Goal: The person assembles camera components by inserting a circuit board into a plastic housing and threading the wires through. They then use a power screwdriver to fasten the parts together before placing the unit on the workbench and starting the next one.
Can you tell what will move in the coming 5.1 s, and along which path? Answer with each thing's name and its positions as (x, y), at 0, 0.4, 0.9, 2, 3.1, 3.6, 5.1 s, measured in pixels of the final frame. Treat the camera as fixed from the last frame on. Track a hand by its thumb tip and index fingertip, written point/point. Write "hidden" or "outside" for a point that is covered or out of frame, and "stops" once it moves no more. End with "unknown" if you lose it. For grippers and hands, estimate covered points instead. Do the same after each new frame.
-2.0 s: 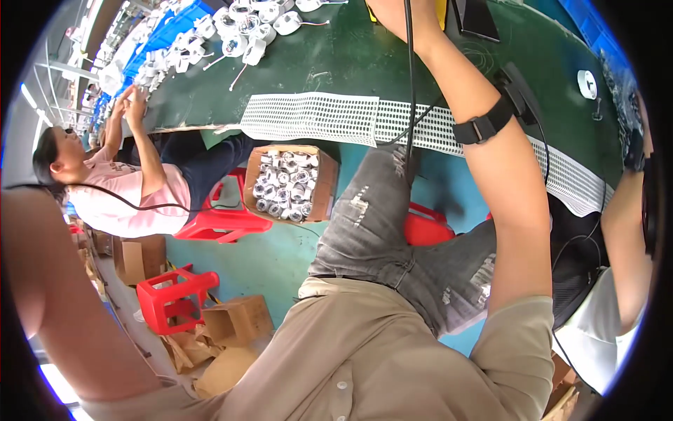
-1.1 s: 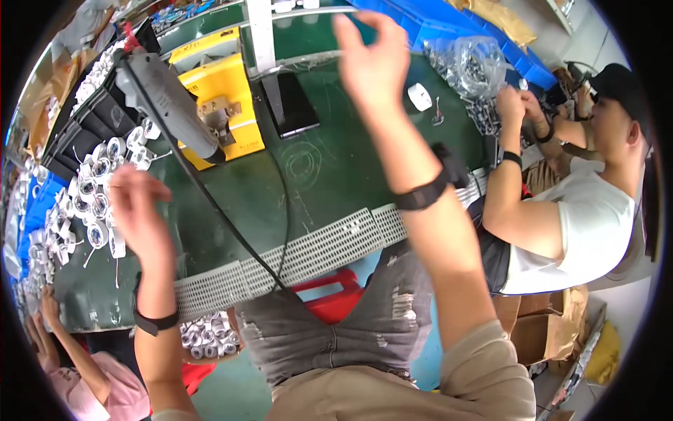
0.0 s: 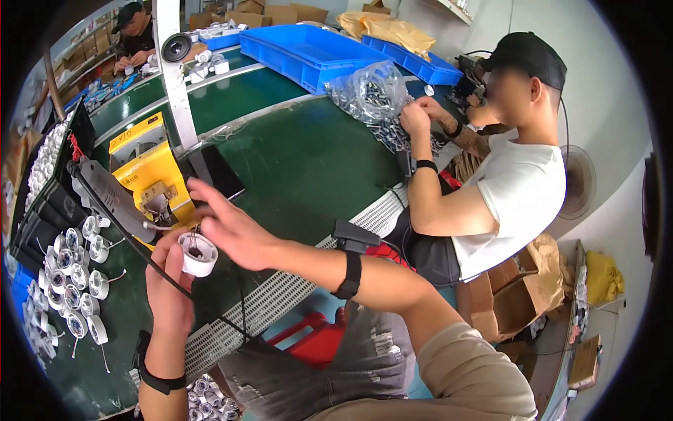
gray power screwdriver: (114, 200) (114, 200) (114, 200) (114, 200) (114, 200) (117, 193) (154, 148)
white wired camera housing: (198, 254) (180, 259) (178, 256) (172, 247) (192, 253) (218, 259) (200, 246)
left hand: (174, 244)/(185, 229) (167, 259)/(170, 241) (163, 244)/(184, 236) (144, 236)/(171, 211) (169, 250)/(171, 211) (215, 249)/(214, 232) (194, 244)/(197, 234)
right hand: (198, 228)/(191, 190) (188, 241)/(180, 245) (199, 222)/(195, 227) (210, 241)/(198, 220) (206, 251)/(196, 229) (152, 235)/(145, 186) (154, 161)/(157, 137)

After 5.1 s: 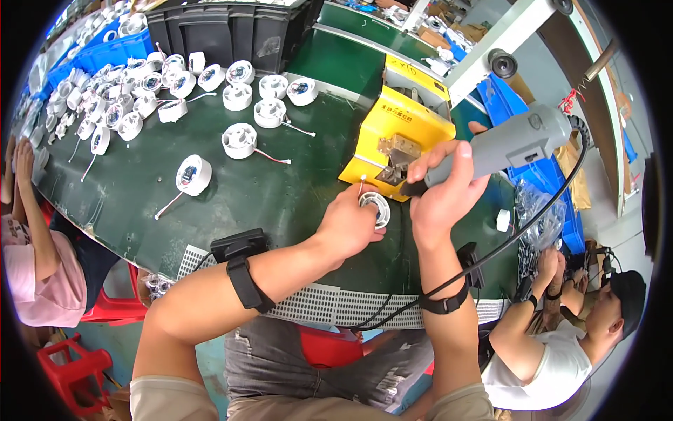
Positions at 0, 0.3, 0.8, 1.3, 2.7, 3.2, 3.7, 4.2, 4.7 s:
gray power screwdriver: (496, 151) (493, 166) (479, 164) (424, 128) stops
white wired camera housing: (373, 210) (374, 210) (370, 209) (251, 128) (241, 102) stops
white wired camera housing: (504, 220) (504, 220) (504, 220) (504, 220) (394, 224) (380, 221) (383, 219) (390, 206) (392, 216)
left hand: (375, 207)/(377, 198) (377, 204)/(380, 198) (375, 203)/(378, 197) (258, 119)/(241, 92) (402, 247)/(406, 208) (376, 183)/(401, 217) (385, 184)/(402, 205) (392, 186)/(407, 180) (401, 200)/(414, 186)
right hand: (465, 143)/(468, 122) (452, 165)/(456, 141) (437, 166)/(439, 141) (479, 181)/(503, 179) (436, 232)/(427, 225) (410, 229)/(405, 221) (403, 228)/(403, 220) (420, 219)/(428, 206) (407, 227)/(410, 210)

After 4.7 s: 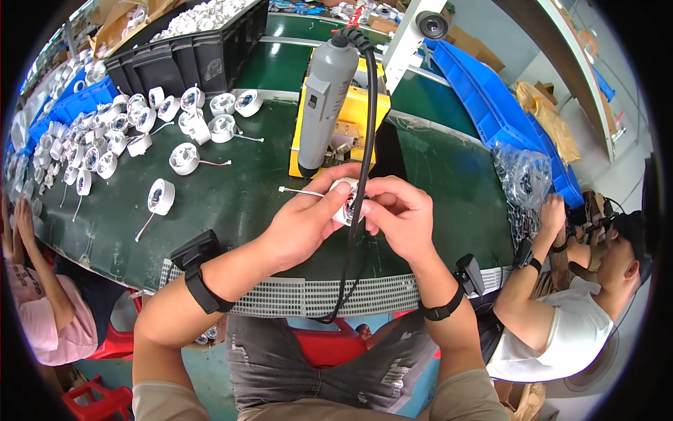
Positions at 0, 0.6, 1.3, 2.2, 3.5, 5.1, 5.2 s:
gray power screwdriver: (325, 103) (325, 103) (415, 82) (420, 107) (326, 99) stops
white wired camera housing: (346, 201) (350, 201) (338, 205) (335, 201) (217, 128) (205, 146) (205, 146)
white wired camera housing: hidden (463, 171) (463, 171) (463, 171) (463, 171) (341, 207) (340, 206)
left hand: (343, 181)/(360, 167) (357, 201)/(359, 164) (340, 200)/(350, 193) (336, 194)/(346, 191) (225, 136)/(210, 117) (336, 183)/(353, 179) (335, 180)/(354, 178)
right hand: (361, 208)/(360, 191) (357, 207)/(360, 180) (368, 109)/(392, 78) (394, 117)/(399, 96) (421, 136)/(439, 127) (367, 198)/(364, 196) (367, 199)/(365, 199)

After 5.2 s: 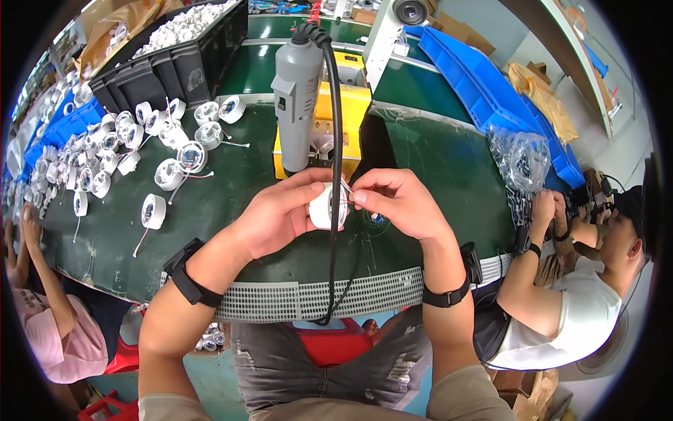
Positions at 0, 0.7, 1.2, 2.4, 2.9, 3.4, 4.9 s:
gray power screwdriver: (297, 103) (297, 103) (297, 103) (297, 101) (400, 56) (387, 56) (376, 110)
white wired camera housing: (328, 206) (327, 197) (322, 191) (327, 212) (322, 196) stops
left hand: (319, 180)/(340, 176) (318, 176)/(337, 169) (309, 180)/(330, 159) (333, 200)/(344, 188) (324, 194)/(333, 183) (322, 192)/(331, 184) (318, 190)/(330, 183)
right hand: (355, 196)/(354, 196) (349, 193)/(349, 176) (347, 185)/(335, 172) (273, 150)/(305, 101) (363, 67)/(375, 56) (348, 71)/(361, 61) (332, 135)/(337, 113)

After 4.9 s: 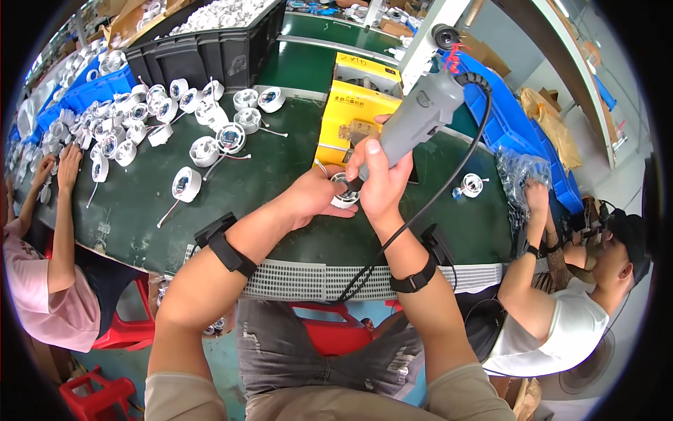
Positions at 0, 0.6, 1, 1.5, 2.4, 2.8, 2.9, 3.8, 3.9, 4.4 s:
gray power screwdriver: (413, 121) (335, 101) stops
white wired camera housing: (344, 191) (212, 112) stops
white wired camera housing: (471, 185) (469, 184) (375, 218) (359, 193) (363, 190) (367, 191) (367, 194) (376, 187) stops
left hand: (347, 185)/(355, 180) (278, 136)/(266, 130) (380, 195)/(377, 205) (359, 178)/(363, 170) (350, 165)/(364, 170) (349, 164)/(367, 169) (351, 167)/(370, 173) (362, 178)/(375, 157) (361, 178)/(375, 154) (362, 184)/(367, 150)
right hand: (376, 137)/(379, 119) (459, 178)/(480, 182) (379, 238)/(365, 188) (376, 206)/(377, 191) (375, 187)/(381, 188) (373, 187)/(382, 188) (370, 189)/(379, 185) (380, 194)/(378, 180) (376, 191)/(377, 177) (373, 189)/(385, 169)

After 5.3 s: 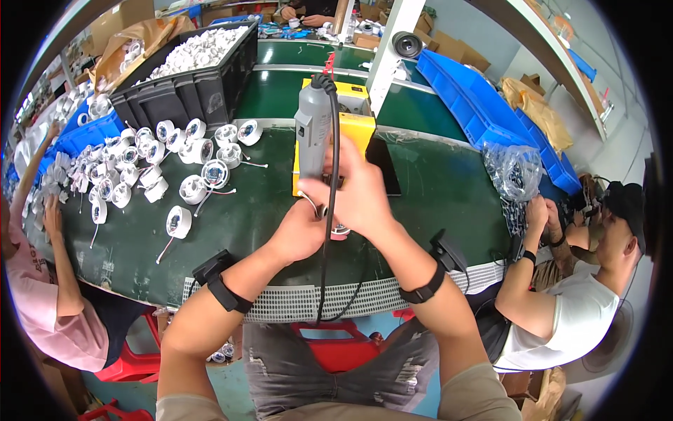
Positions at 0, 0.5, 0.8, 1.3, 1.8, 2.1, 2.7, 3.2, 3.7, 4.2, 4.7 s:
gray power screwdriver: (313, 132) (412, 95) (390, 94) (394, 103) (386, 129) (378, 134) (379, 136) (387, 137) (393, 141) (381, 136) (365, 129)
left hand: (343, 214)/(348, 205) (340, 217)/(346, 204) (339, 212)/(347, 207) (336, 209)/(343, 207) stops
right hand: (311, 180)/(333, 133) (379, 102)/(394, 87) (361, 103)/(376, 90) (362, 115)/(372, 102) (354, 148)/(363, 130) (348, 148)/(357, 131) (349, 151)/(355, 131) (356, 149)/(360, 130) (366, 143)/(371, 131) (353, 145)/(361, 132) (330, 157)/(338, 135)

